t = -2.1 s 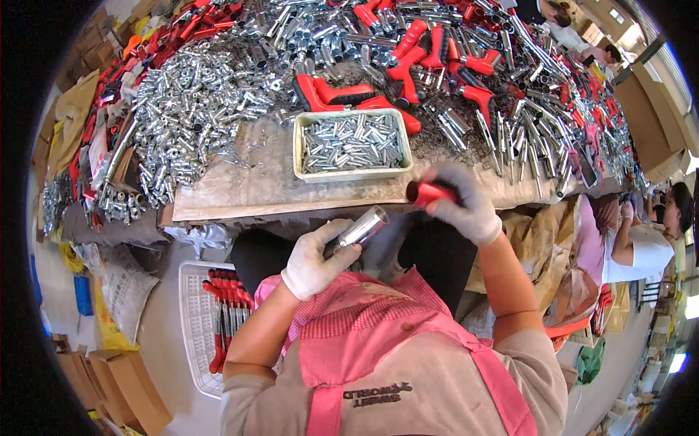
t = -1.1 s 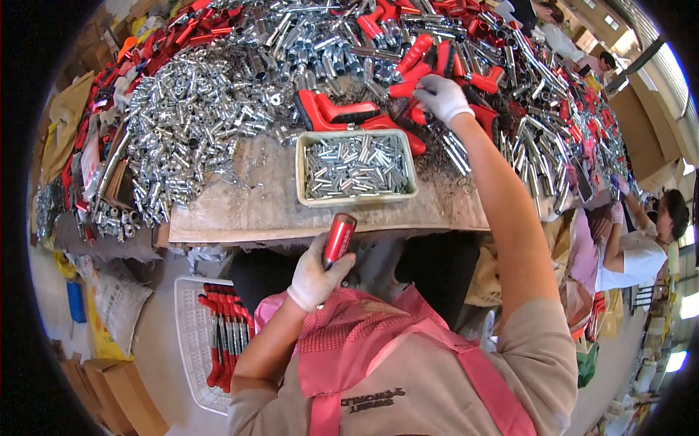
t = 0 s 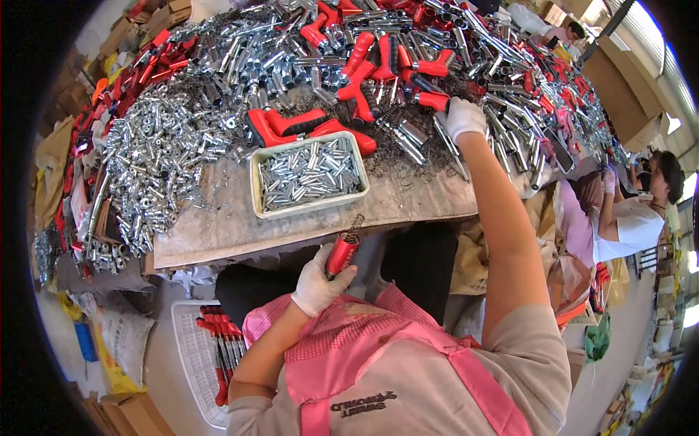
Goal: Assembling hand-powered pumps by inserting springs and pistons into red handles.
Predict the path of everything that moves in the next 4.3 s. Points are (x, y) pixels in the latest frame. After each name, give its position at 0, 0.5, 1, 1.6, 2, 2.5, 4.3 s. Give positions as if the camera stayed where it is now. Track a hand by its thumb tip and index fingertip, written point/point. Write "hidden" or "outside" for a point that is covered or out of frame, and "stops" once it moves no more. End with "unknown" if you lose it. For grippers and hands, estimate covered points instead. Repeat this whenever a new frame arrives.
chrome metal tube: hidden hidden hidden (314, 260) (337, 233) (337, 258) hidden
red cylindrical sleeve: (342, 254) (322, 255) (312, 259) (301, 179) (311, 149) (336, 183) (332, 320)
dark coil spring: (355, 226) (334, 223) (319, 224) (297, 142) (313, 140) (335, 141) hidden
red and black pistol-grip handle: (438, 102) (435, 95) (430, 111) (375, 144) (359, 159) (348, 152) (367, 303)
left hand: (357, 271)/(345, 250) (339, 272)/(326, 258) (329, 276)/(322, 271) (322, 192)/(319, 183) (336, 159)/(330, 155) (358, 202)/(350, 187) (341, 337)/(338, 314)
right hand: (439, 113)/(455, 108) (431, 106)/(442, 96) (440, 90)/(399, 100) (385, 120)/(360, 118) (360, 140)/(349, 131) (352, 149)/(351, 124) (387, 304)/(369, 289)

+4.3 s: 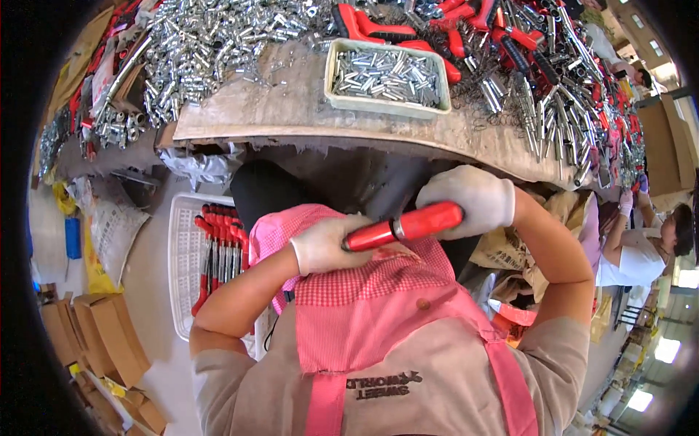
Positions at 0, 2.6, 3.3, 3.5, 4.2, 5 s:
chrome metal tube: hidden (232, 84) (308, 111) (315, 116) (301, 143) (354, 159)
red cylindrical sleeve: (370, 235) (304, 139) (288, 168) hidden hidden hidden
red and black pistol-grip handle: (430, 219) (360, 178) (270, 195) (229, 196) (222, 237) (237, 228)
small metal piston: hidden hidden hidden (369, 2) (317, 109) (384, 126)
chrome end cap: hidden (315, 39) (315, 39) (315, 39) (324, 40) (410, 105)
left hand: (372, 258)/(374, 233) (253, 80)/(269, 86) (295, 125)/(314, 116) (304, 133)/(318, 127) (294, 161)/(304, 151) (340, 184)/(351, 171)
right hand: (440, 232)/(426, 210) (343, 199)/(328, 162) (390, 5)/(383, 5) (391, 4)/outside (321, 50)/(332, 35) (412, 140)/(391, 132)

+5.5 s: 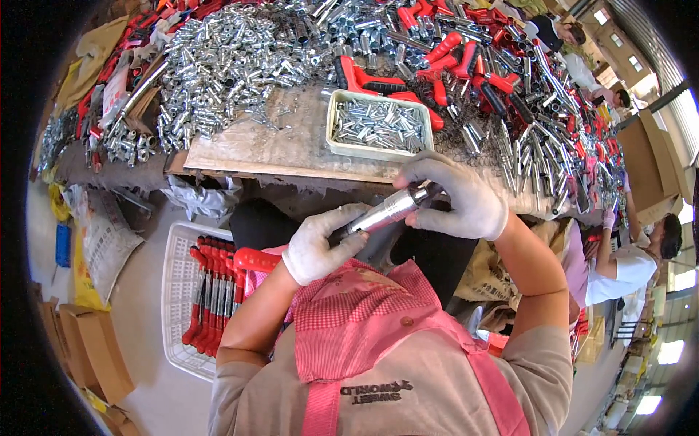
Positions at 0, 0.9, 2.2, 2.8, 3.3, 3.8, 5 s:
chrome metal tube: (370, 220) (370, 229) (301, 204) hidden hidden hidden hidden
red cylindrical sleeve: hidden hidden (354, 230) (371, 273) (370, 274) hidden hidden
red and black pistol-grip handle: (257, 261) (256, 266) (407, 257) (389, 284) (383, 286) (350, 256) hidden
chrome end cap: (402, 203) (402, 212) (252, 176) hidden hidden hidden hidden
left hand: (364, 238)/(368, 212) (368, 245)/(373, 220) (235, 144)/(244, 134) (356, 254)/(360, 251) (367, 283)/(360, 284) (357, 237)/(359, 243) (361, 241)/(355, 250)
right hand: (417, 222)/(400, 177) (416, 218)/(400, 164) (393, 281)/(394, 243) (387, 292)/(392, 274) (387, 284)/(389, 272) (359, 259)/(365, 253) (368, 269)/(369, 266)

